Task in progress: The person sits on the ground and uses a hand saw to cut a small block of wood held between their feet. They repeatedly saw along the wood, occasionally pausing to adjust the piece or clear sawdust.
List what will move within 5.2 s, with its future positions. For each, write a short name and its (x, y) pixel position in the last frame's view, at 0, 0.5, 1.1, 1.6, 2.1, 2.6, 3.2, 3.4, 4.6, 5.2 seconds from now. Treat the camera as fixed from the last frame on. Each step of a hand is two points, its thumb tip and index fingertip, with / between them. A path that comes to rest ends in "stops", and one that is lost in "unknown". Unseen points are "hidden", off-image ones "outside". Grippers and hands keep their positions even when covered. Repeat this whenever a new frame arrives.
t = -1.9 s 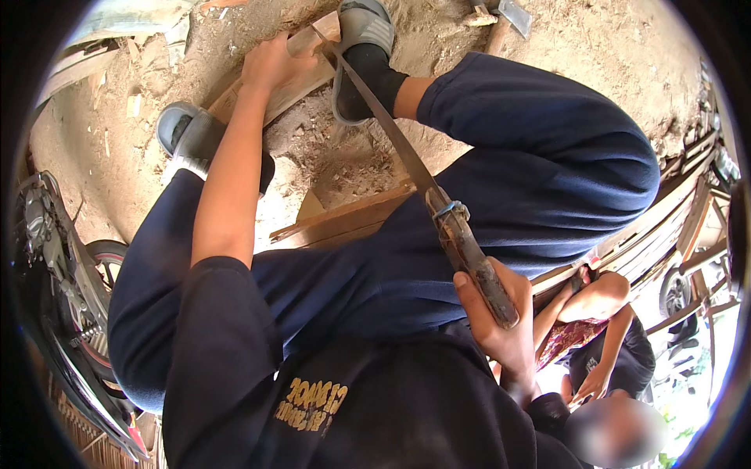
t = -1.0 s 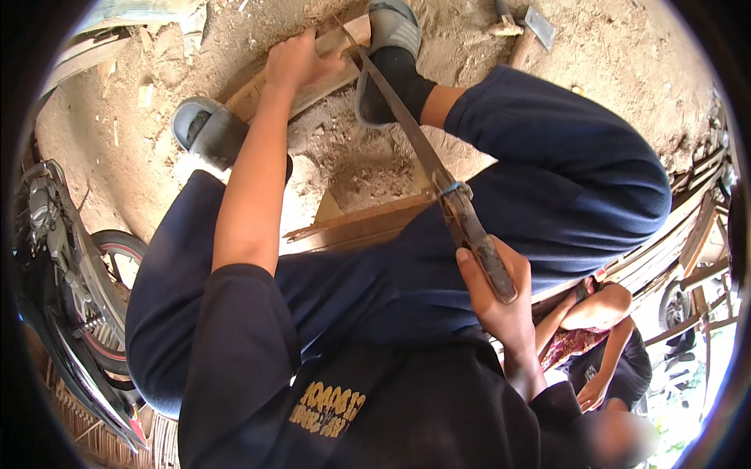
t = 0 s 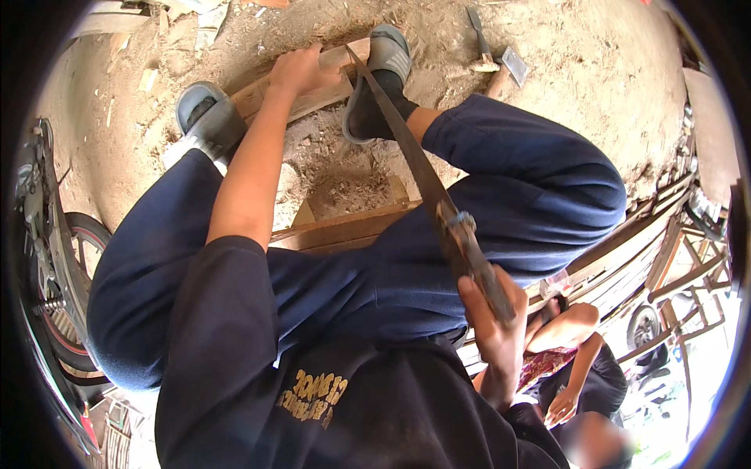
hand saw with wooden handle: (431, 188) (475, 146) (433, 109) (395, 81) (372, 66) (384, 101) (402, 116) (422, 154) (418, 146) (432, 162)
left hand: (335, 78)/(319, 50) (322, 85)/(308, 53) (315, 82)/(300, 57) (334, 73)/(305, 57) (326, 44)/(318, 60) (323, 46)/(314, 60) (321, 46)/(314, 59) (320, 44)/(314, 55) stops
right hand: (462, 278)/(468, 294) (498, 249)/(493, 260) (449, 185)/(452, 199) (416, 144)/(426, 164) (390, 117)/(400, 134) (403, 159)/(410, 170) (435, 201)/(449, 220) (451, 236)/(463, 253) (441, 232)/(452, 244) (460, 246)/(471, 261)

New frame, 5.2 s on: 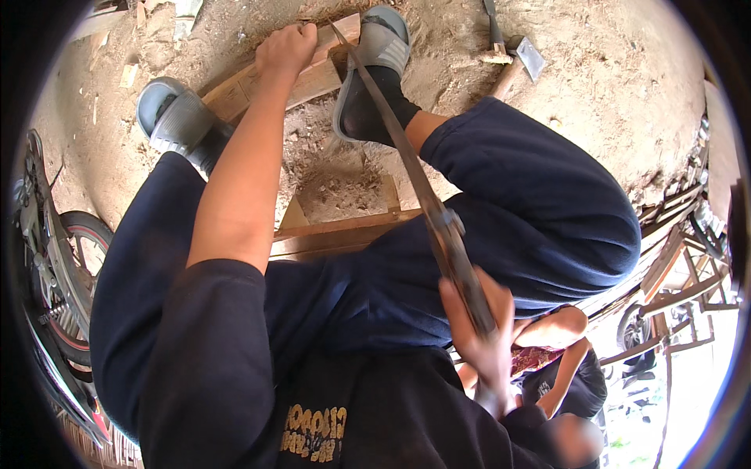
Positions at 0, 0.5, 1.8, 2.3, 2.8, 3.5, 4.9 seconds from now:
hand saw with wooden handle: (422, 185) (407, 162) (402, 213) (435, 203) (430, 214) (424, 192) (415, 190)
right hand: (442, 283)/(453, 297) (427, 248)/(436, 262) (433, 316)/(445, 325) (466, 299)/(472, 314) (448, 319)/(462, 332) (445, 288)/(456, 307) (437, 271)/(445, 289)

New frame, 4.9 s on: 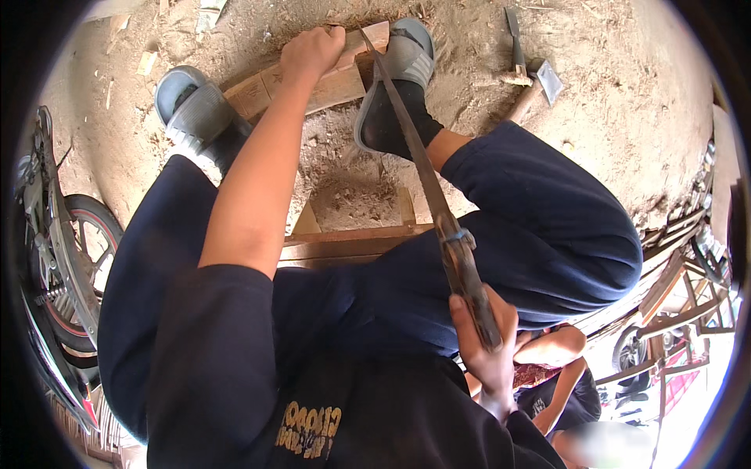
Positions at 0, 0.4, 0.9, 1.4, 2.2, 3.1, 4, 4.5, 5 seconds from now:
hand saw with wooden handle: (434, 195) (441, 199) (432, 182) (419, 187) (412, 172) (421, 215) (416, 213) (401, 193) (424, 231)
left hand: (334, 28)/(320, 40) (336, 19)/(325, 23) (352, 54)/(322, 27) (364, 66)/(334, 35) (365, 61)/(336, 35) (365, 59)/(333, 38) (351, 58)/(336, 27) (363, 61)/(339, 24) (363, 64)/(342, 26)
right hand: (453, 277)/(459, 294) (459, 299)/(465, 314) (444, 269)/(454, 286) (432, 271)/(440, 288) (426, 261)/(433, 279) (428, 307)/(434, 317) (421, 317)/(426, 323) (418, 293)/(423, 306) (426, 324)/(429, 327)

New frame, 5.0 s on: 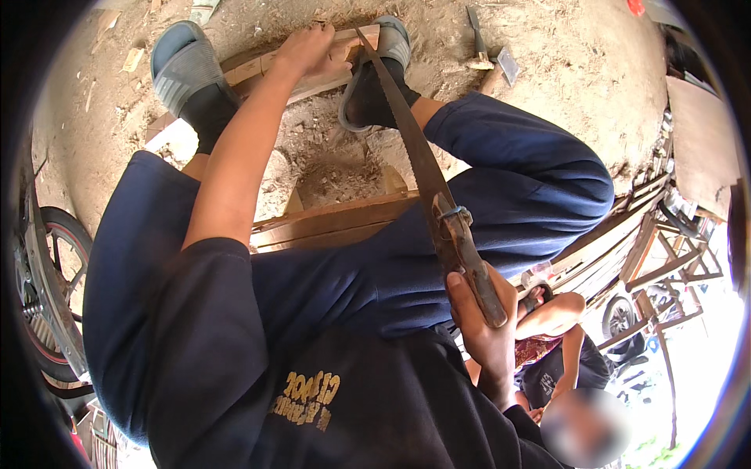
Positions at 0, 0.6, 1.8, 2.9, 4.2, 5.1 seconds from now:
hand saw with wooden handle: (429, 178) (427, 164) (391, 132) (453, 72) (426, 72) (391, 86)
notched wooden block: (300, 56) (295, 59) (288, 56) (293, 54) (279, 53) (290, 54)
left hand: (344, 67)/(324, 33) (337, 65)/(318, 34) (336, 65)/(317, 31) (323, 60)/(312, 41) (282, 69)/(275, 50) (311, 57)/(279, 45)
right hand: (447, 268)/(448, 275) (451, 249)/(449, 251) (412, 216)/(421, 233) (456, 137)/(452, 153) (433, 141)/(431, 161) (414, 147)/(418, 166)

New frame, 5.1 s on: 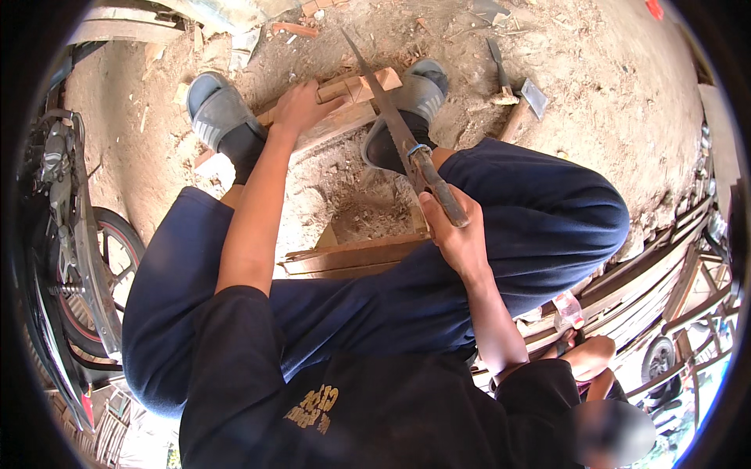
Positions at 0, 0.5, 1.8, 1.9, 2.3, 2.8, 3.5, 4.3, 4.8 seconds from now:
hand saw with wooden handle: (402, 135) (413, 139) (414, 206) (425, 210) (432, 216) (429, 217) (446, 216) (431, 195) (421, 184)
left hand: (343, 101)/(315, 88) (351, 110)/(316, 93) (348, 101)/(313, 88) (347, 106)/(311, 93) (350, 109)/(315, 91) (354, 108)/(320, 88) (350, 107)/(316, 90) (378, 102)/(347, 76) (375, 101)/(347, 80)
right hand: (424, 193)/(430, 211) (434, 204)/(440, 220) (430, 293)/(441, 304) (432, 293)/(445, 307) (446, 295)/(457, 314) (447, 296)/(455, 313) (459, 295)/(467, 311) (447, 274)/(460, 292) (429, 263)/(443, 276)

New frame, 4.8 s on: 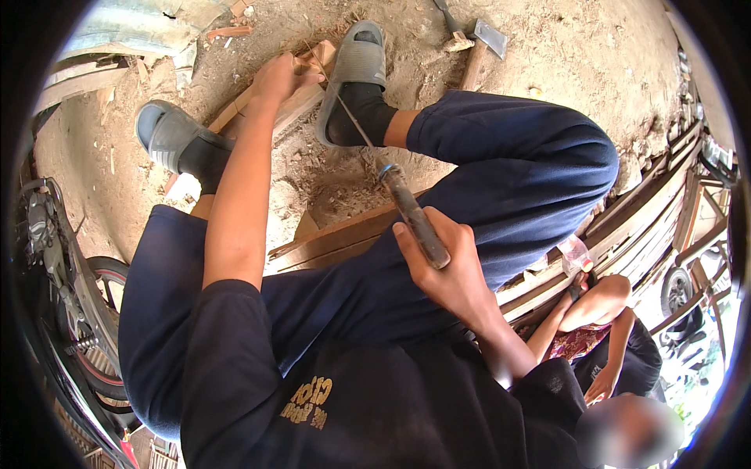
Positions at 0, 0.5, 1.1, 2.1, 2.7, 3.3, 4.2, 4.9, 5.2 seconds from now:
hand saw with wooden handle: (372, 150) (384, 175) (376, 156) (376, 162) (390, 182) (370, 140) (375, 134) (367, 122) (372, 122)
left hand: (322, 79)/(290, 67) (299, 85)/(285, 75) (311, 87)/(288, 72) (313, 83)/(288, 69) (316, 81)/(287, 66) (317, 79)/(293, 65) (316, 77)/(292, 53) (289, 91)/(255, 64) (269, 95)/(246, 68)
right hand: (399, 232)/(419, 243) (406, 249)/(425, 267) (395, 238)/(411, 252) (404, 239)/(421, 254) (414, 258)/(428, 270) (404, 211)/(421, 231) (415, 201)/(431, 220) (405, 186)/(410, 194) (406, 184)/(411, 190)

